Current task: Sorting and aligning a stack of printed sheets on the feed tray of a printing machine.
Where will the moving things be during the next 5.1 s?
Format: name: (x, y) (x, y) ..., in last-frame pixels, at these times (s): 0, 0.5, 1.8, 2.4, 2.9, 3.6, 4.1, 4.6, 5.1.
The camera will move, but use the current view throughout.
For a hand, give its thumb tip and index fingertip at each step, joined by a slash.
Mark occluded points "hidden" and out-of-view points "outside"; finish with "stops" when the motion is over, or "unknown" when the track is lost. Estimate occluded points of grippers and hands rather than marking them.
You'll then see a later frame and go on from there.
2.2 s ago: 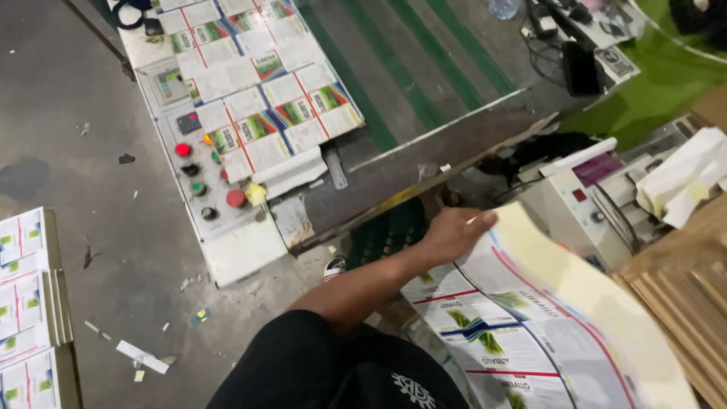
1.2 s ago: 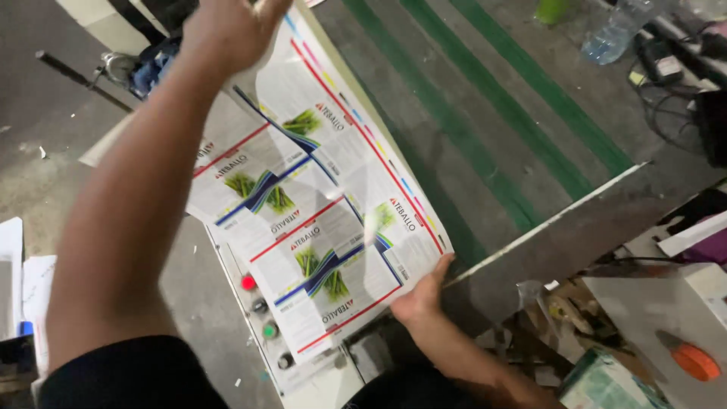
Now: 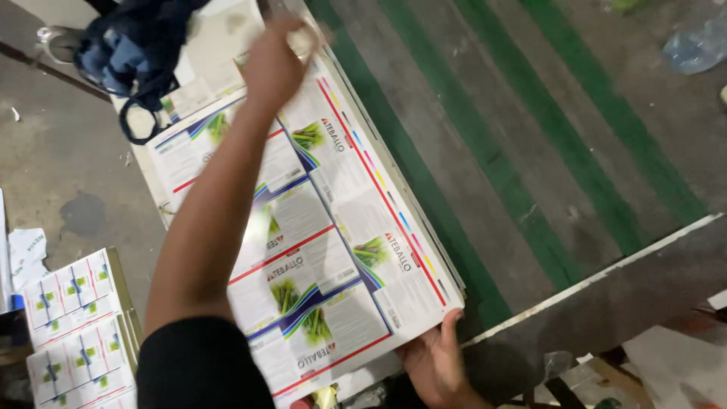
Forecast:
stack of printed Teballo sheets: (304, 233) (315, 249) stops
printed Teballo sheet: hidden (299, 245) (476, 136) (453, 77) (430, 44) (562, 50) stops
left hand: (311, 54)/(306, 41) (396, 348)/(356, 288) (317, 371)/(305, 366) (265, 400)/(256, 408) (269, 403)/outside (265, 393)/(255, 400) (255, 386)/(245, 390) (241, 396)/(222, 407) (390, 364)/(371, 340)
right hand: (460, 309)/(403, 294) (472, 311)/(437, 305) (565, 211)/(561, 202) (527, 136)/(520, 137) (500, 103)/(494, 106) (644, 302)/(603, 289) unknown

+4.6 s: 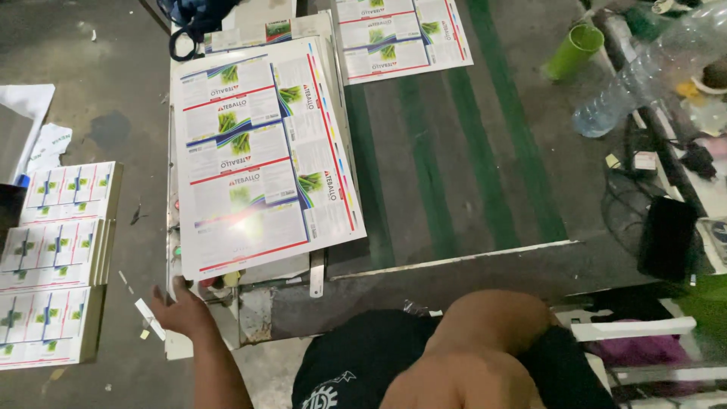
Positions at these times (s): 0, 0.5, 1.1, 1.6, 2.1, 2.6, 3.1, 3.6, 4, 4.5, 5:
printed Teballo sheet: hidden (280, 171) (343, 168) (438, 123) (416, 75) (380, 44) stops
printed Teballo sheet: hidden hidden hidden (266, 178) (265, 174) (271, 165) (294, 188) (347, 178) (393, 169) (380, 124) (332, 55)
left hand: (176, 284)/(157, 288) (302, 283)/(293, 257) (377, 279)/(368, 253) (321, 278)/(307, 252) (304, 270)/(305, 256) (338, 254)/(341, 235) (299, 249)/(291, 236) (184, 289)/(176, 296) (197, 293)/(183, 295) (166, 290)/(148, 289) (301, 281)/(295, 261)
right hand: outside (394, 283)/(389, 283) (424, 239)/(420, 233) (493, 190)/(491, 189) (460, 134)/(455, 137) (410, 228)/(403, 214) (462, 223)/(459, 206) unknown

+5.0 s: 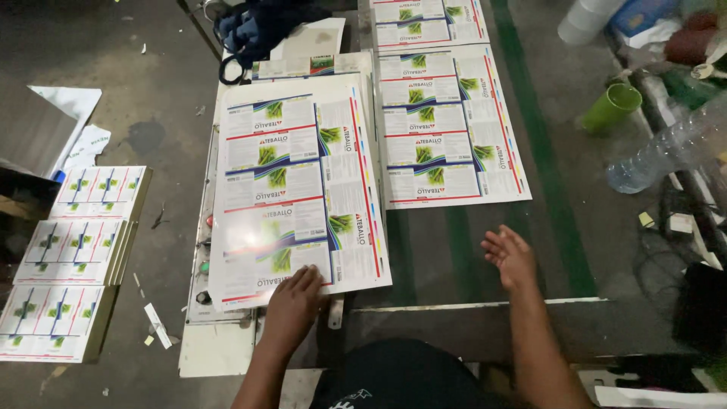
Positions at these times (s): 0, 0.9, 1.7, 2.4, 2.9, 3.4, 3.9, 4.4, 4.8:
printed Teballo sheet: (299, 187) (373, 211) (465, 197) (423, 76) stops
printed Teballo sheet: hidden hidden (300, 180) (300, 194) (338, 212) (330, 243) (443, 222) (442, 190) (440, 84)
left hand: (323, 296)/(318, 275) (374, 293)/(372, 277) (315, 283)/(317, 269) (312, 280)/(315, 267) (386, 300)/(386, 282) (190, 290)/(183, 292) (205, 291)/(194, 292) (177, 295)/(155, 297) (330, 294)/(310, 257)
right hand: (505, 233)/(502, 226) (459, 279)/(454, 274) (530, 283)/(529, 277) (493, 245)/(489, 242) (440, 275)/(433, 272) (537, 288)/(538, 278) (553, 314)/(552, 304) (523, 268)/(521, 264) (516, 243)/(514, 238)

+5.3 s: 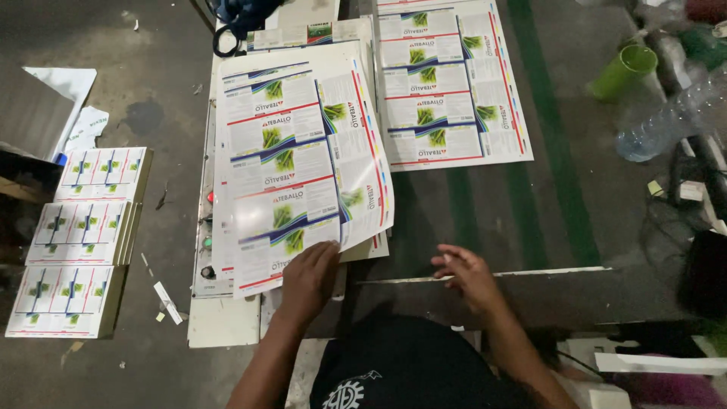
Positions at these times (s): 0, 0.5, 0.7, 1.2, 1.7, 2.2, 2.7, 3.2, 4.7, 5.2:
printed Teballo sheet: (307, 176) (362, 186) (399, 191) (480, 181) (458, 135) (444, 81) (444, 81) (444, 81) hidden hidden
printed Teballo sheet: hidden hidden hidden (293, 161) (296, 160) (325, 185) (400, 191) (482, 192) (436, 73) (436, 73)
printed Teballo sheet: hidden hidden hidden hidden hidden hidden hidden (293, 160) (375, 189) (465, 195)
left hand: (337, 260)/(336, 246) (404, 285)/(401, 265) (364, 261)/(364, 247) (335, 267)/(330, 245) (326, 267)/(325, 247) (382, 271)/(382, 256) (354, 258)/(353, 243) (326, 267)/(321, 242) (356, 262)/(354, 247) (327, 270)/(317, 243)
right hand: (448, 257)/(441, 248) (451, 257)/(448, 249) (493, 259)/(493, 248) (551, 266)/(555, 257) (521, 203)/(520, 200) (439, 258)/(431, 247) (502, 253)/(501, 243) (562, 278)/(564, 269) (476, 260)/(470, 252) (551, 278)/(549, 270)

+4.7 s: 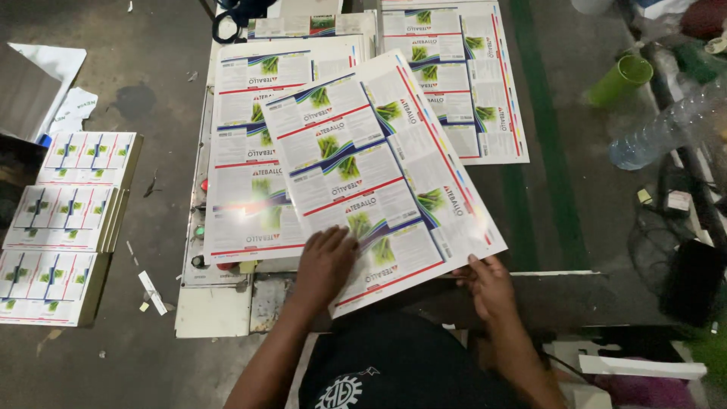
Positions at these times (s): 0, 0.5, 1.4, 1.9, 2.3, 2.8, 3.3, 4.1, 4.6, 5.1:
printed Teballo sheet: (377, 182) (465, 192) (464, 154) (464, 96) (464, 96) (464, 96) (464, 96) (464, 96) (464, 96) hidden
printed Teballo sheet: hidden (293, 153) (300, 160) (331, 178) (373, 185) (472, 193) (473, 190) (449, 33) stops
printed Teballo sheet: hidden hidden hidden hidden hidden (295, 151) (298, 155) (320, 180) (376, 197) (477, 197)
left hand: (353, 255)/(352, 240) (323, 262)/(315, 235) (323, 246)/(323, 232) (388, 269)/(387, 253) (366, 261)/(363, 242) (326, 263)/(316, 231) (318, 239)/(317, 226) (371, 268)/(370, 256) (367, 264)/(362, 249) (337, 263)/(327, 235)
right hand: (471, 258)/(466, 251) (542, 279)/(541, 271) (518, 247)/(517, 242) (431, 271)/(426, 258) (464, 260)/(457, 254) (539, 281)/(537, 272) (531, 290)/(529, 283) (456, 266)/(452, 255) (475, 261)/(469, 256) (547, 284)/(548, 275)

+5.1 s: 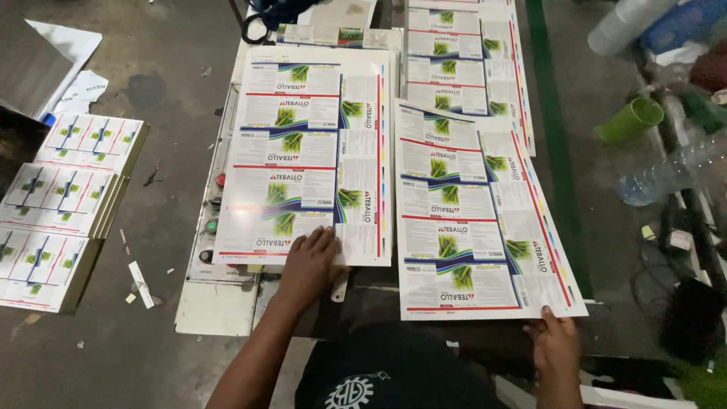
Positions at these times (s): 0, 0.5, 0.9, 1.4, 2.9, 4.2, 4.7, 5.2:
printed Teballo sheet: (483, 216) (488, 217) (487, 177) (507, 75) (507, 75) (507, 75) hidden hidden
printed Teballo sheet: (309, 159) (314, 155) (316, 164) (360, 194) (488, 220) (489, 72) stops
printed Teballo sheet: hidden hidden hidden hidden (313, 168) (393, 191) (491, 204) (482, 220)
left hand: (343, 269)/(335, 240) (334, 245)/(336, 232) (336, 254)/(337, 241) (399, 283)/(401, 268) (330, 248)/(329, 237) (384, 281)/(385, 264) (345, 270)/(335, 239) (335, 254)/(337, 240)
right hand: (545, 307)/(545, 299) (539, 317)/(537, 309) (519, 264)/(518, 260) (447, 288)/(439, 278) (539, 314)/(538, 306) (460, 278)/(450, 276) (531, 300)/(530, 290) (526, 311)/(523, 305)

